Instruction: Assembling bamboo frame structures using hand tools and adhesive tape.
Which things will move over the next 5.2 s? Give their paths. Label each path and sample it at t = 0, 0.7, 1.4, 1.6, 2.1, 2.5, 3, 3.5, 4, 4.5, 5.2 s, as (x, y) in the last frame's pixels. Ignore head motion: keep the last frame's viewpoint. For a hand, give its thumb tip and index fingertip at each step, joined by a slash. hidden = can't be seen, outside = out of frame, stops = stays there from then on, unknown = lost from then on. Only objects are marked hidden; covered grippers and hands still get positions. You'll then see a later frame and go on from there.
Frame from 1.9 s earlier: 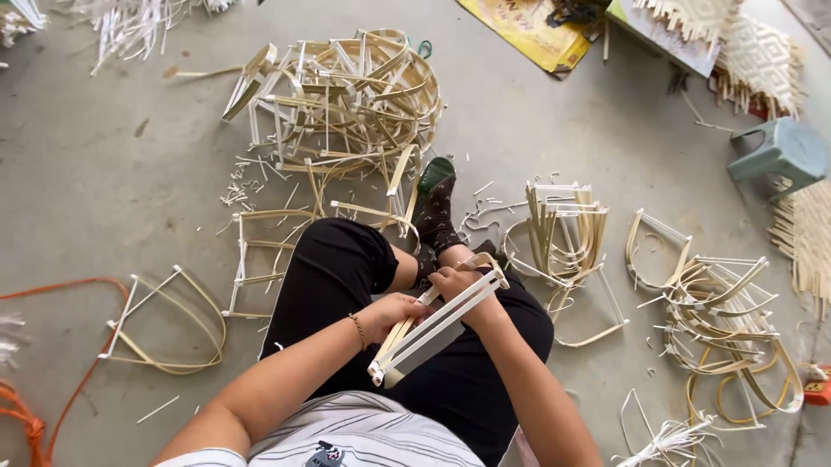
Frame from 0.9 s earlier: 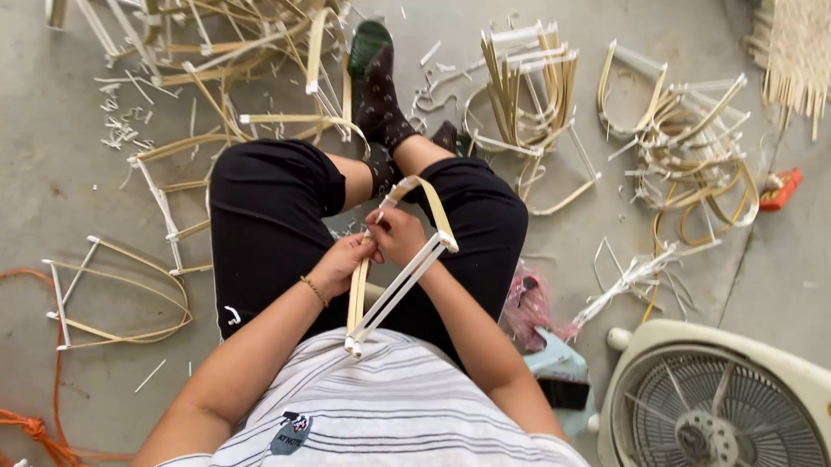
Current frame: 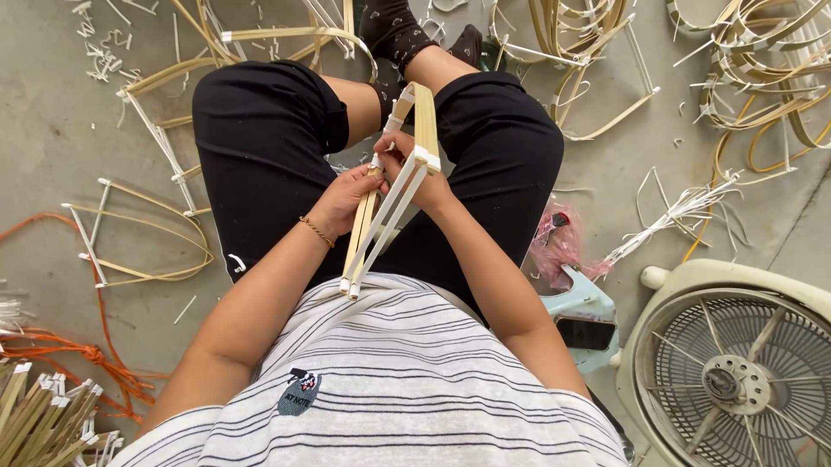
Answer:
D-shaped bamboo frame with white crossbars: (393, 185) (375, 209) (390, 212) (399, 210) (403, 209) (433, 214) (433, 212) (446, 234) (413, 179) (397, 201) (434, 148)
thin white binding strip: (377, 161) (367, 186) (373, 190) (373, 192) (377, 191) (380, 186) (372, 193) (382, 193) (391, 158) (390, 145) (389, 124)
left hand: (382, 173)/(383, 181) (369, 197)/(376, 199) (373, 201)/(378, 207) (376, 199)/(382, 206) (379, 197)/(386, 203) (382, 206)/(386, 208) (380, 207)/(389, 203) (385, 205)/(392, 204) (393, 188)/(401, 188) (406, 188)/(414, 196) (392, 146)/(401, 152)
right hand: (384, 152)/(382, 146) (379, 175)/(381, 168) (381, 179)/(379, 169) (381, 181)/(380, 175) (381, 182)/(380, 172) (383, 180)/(386, 167) (372, 198)/(377, 191) (379, 189)/(387, 202) (411, 155)/(405, 157) (398, 164)/(393, 158) (436, 140)/(437, 119)

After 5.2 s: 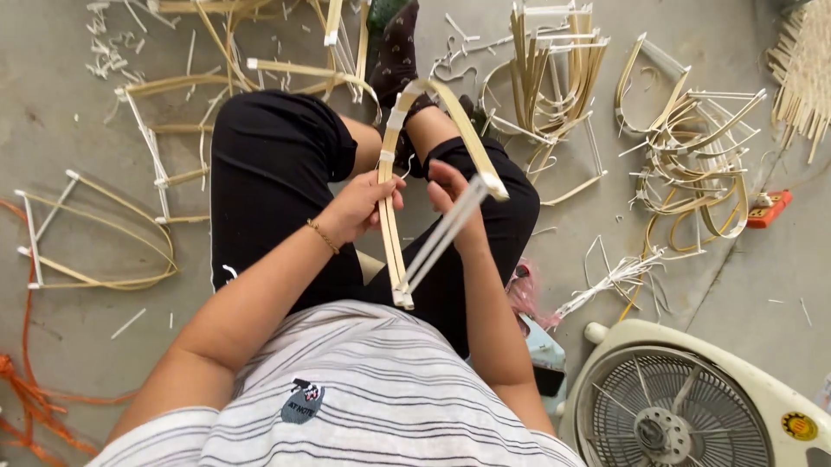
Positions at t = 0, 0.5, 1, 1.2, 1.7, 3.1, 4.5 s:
D-shaped bamboo frame with white crossbars: (431, 189) (421, 205) (392, 188) (417, 196) (465, 212) (403, 212) (394, 199)
thin white binding strip: (393, 161) (408, 172) (416, 167) (395, 167) (392, 149) hidden (449, 179)
left hand: (393, 181)/(400, 188) (396, 196)/(406, 202) (391, 188)/(399, 190) (385, 181)/(393, 189) (395, 169)/(403, 174) (392, 203)/(400, 211) (385, 186)/(384, 184)
right hand: (434, 183)/(437, 164) (426, 188)/(424, 189) (428, 156)/(426, 138) (412, 177)/(408, 179) (523, 236)/(486, 253) (405, 192)/(397, 194) (448, 185)/(444, 168)

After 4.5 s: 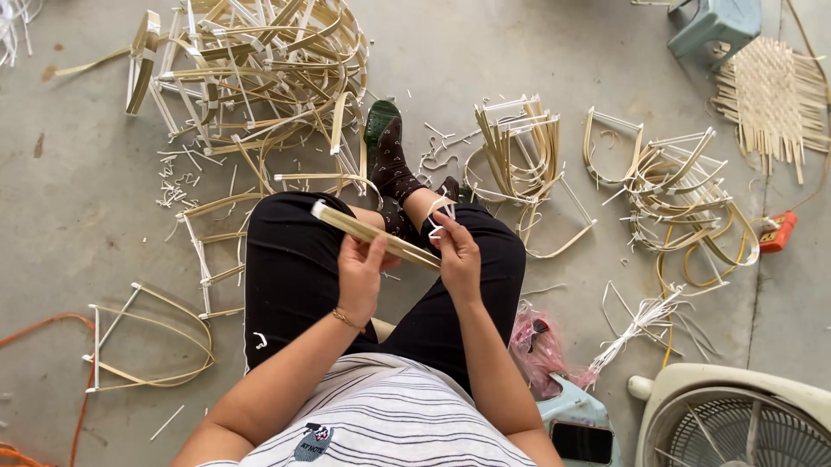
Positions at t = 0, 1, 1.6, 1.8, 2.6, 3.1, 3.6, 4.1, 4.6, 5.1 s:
D-shaped bamboo frame with white crossbars: (378, 235) (393, 272) (404, 272) stops
thin white binding strip: (440, 223) (412, 218) (425, 255) (414, 275) (375, 288) (379, 296) (395, 291) (415, 290) (421, 279) (429, 265)
left hand: (383, 236)/(382, 235) (393, 251)/(399, 256) (363, 287)/(368, 276) (387, 292)/(381, 250) (391, 292)/(407, 294) (399, 290)/(414, 293) (391, 281)/(396, 304) (346, 258)/(353, 294) (390, 290)/(394, 283) (416, 302)/(400, 315)
right hand: (440, 229)/(434, 214) (417, 235)/(406, 223) (412, 260)/(406, 239) (403, 280)/(396, 260) (409, 343)/(395, 336) (425, 313)/(418, 304) (458, 297)/(445, 287) (496, 334)/(486, 339) (426, 286)/(425, 278) (424, 267)/(421, 266)

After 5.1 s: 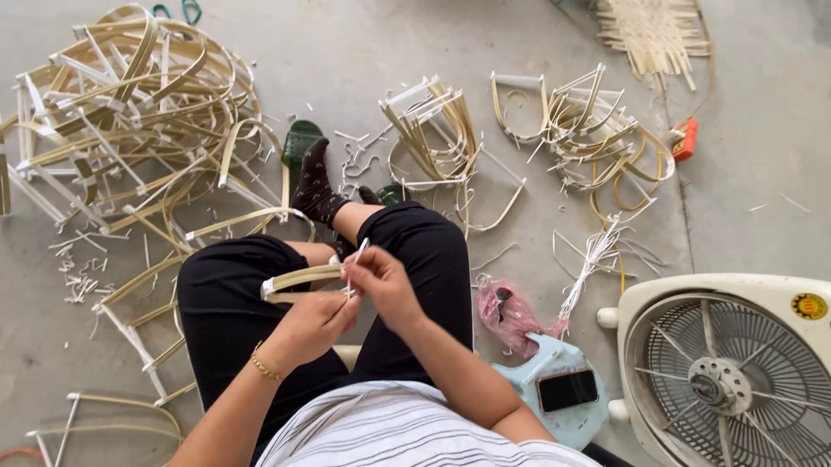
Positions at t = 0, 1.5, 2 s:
thin white binding strip: (356, 266) (348, 227) (353, 263)
left hand: (353, 306)/(343, 323) (270, 252)/(276, 272) (346, 290)/(350, 301)
right hand: (352, 269)/(349, 269) (443, 196)/(435, 200) (372, 262)/(350, 268)

